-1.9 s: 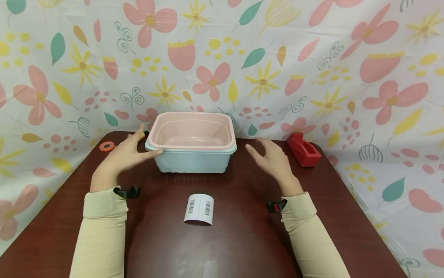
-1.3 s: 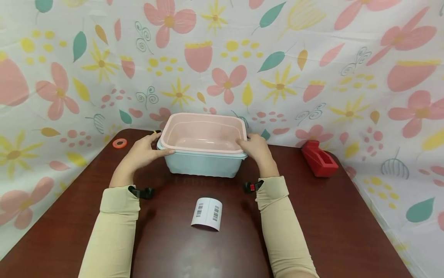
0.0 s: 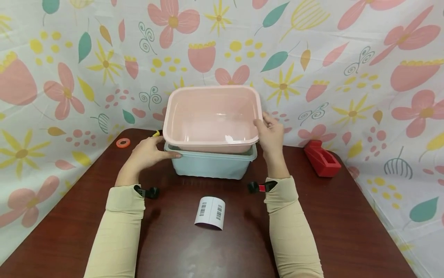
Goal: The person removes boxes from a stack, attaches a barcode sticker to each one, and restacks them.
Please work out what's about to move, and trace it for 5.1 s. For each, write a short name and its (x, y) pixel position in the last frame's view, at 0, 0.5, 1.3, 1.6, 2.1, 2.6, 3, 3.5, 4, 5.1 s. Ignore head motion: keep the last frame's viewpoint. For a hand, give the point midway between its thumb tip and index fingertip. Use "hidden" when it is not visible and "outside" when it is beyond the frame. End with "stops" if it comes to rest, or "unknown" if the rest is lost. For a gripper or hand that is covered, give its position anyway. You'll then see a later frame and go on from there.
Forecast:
pink plastic tub: (212, 120) (258, 115) (296, 141) (288, 155) stops
white sticker backing sheet: (210, 212) (210, 212) (210, 212) (210, 212) (210, 212) (210, 212) (210, 212) (210, 212) (213, 219) (227, 202)
white barcode sticker: (203, 209) (203, 209) (203, 209) (203, 209) (203, 209) (203, 209) (203, 209) (203, 209) (203, 218) (219, 204)
white barcode sticker: (219, 212) (219, 212) (219, 212) (219, 212) (219, 212) (219, 212) (219, 212) (219, 212) (222, 220) (234, 197)
left hand: (182, 146) (175, 143) (171, 143) (169, 142) (169, 142) (171, 142) (171, 142) (173, 142) (175, 130) (225, 187)
right hand: (264, 115) (314, 117) (344, 141) (333, 153) (334, 153) (351, 136) (308, 128) (217, 195) (220, 208) (228, 186)

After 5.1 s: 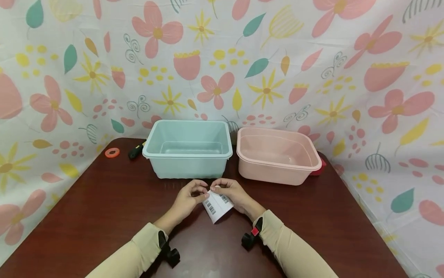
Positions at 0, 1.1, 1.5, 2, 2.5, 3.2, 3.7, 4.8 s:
white sticker backing sheet: (217, 205) (221, 202) (220, 203) (221, 203) (220, 201) (220, 199) (222, 197) (232, 193)
white barcode sticker: (210, 208) (215, 204) (214, 204) (215, 204) (214, 204) (214, 200) (213, 196) (217, 190)
white barcode sticker: (224, 199) (226, 197) (225, 198) (226, 198) (225, 198) (225, 197) (227, 197) (239, 195)
right hand: (218, 189) (221, 186) (221, 185) (220, 186) (220, 186) (222, 185) (227, 185) (245, 185)

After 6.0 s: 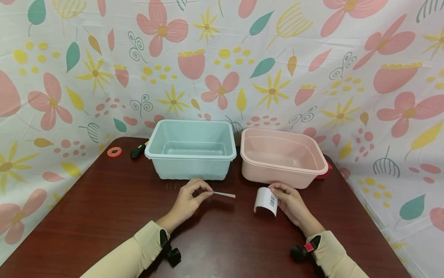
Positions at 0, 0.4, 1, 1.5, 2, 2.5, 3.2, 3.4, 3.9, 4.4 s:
white sticker backing sheet: (266, 200) (276, 205) stops
white barcode sticker: (223, 195) (221, 193) (220, 190) (218, 192) (208, 185) (197, 178) (192, 175) (192, 174) (192, 171) (192, 170)
white barcode sticker: (273, 201) (284, 205) stops
left hand: (219, 192) (218, 191) (216, 190) (214, 192) (206, 183) (195, 174) (190, 170) (190, 169) stops
right hand: (277, 189) (282, 189) (250, 195) (232, 195) (227, 185) (215, 177) (209, 174) (208, 173) (208, 170) (208, 169)

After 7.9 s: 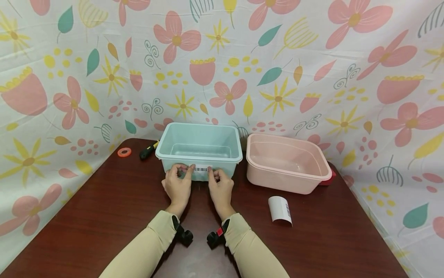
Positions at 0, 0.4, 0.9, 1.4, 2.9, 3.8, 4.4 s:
white sticker backing sheet: (280, 209) (280, 209) (280, 209) (280, 209) (281, 209) (274, 215) (247, 213)
white barcode sticker: (288, 209) (288, 209) (288, 209) (288, 209) (289, 210) (282, 216) (256, 213)
left hand: (198, 168) (197, 168) (197, 168) (196, 168) (216, 183) (220, 185) (251, 197)
right hand: (218, 174) (219, 174) (219, 174) (220, 174) (296, 199) (289, 198) (262, 197)

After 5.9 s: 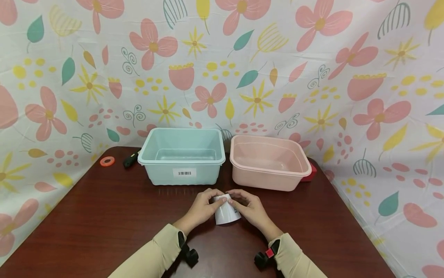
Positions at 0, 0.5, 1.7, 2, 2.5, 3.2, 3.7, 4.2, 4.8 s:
white barcode sticker: (235, 209) hidden hidden hidden hidden hidden (237, 200) stops

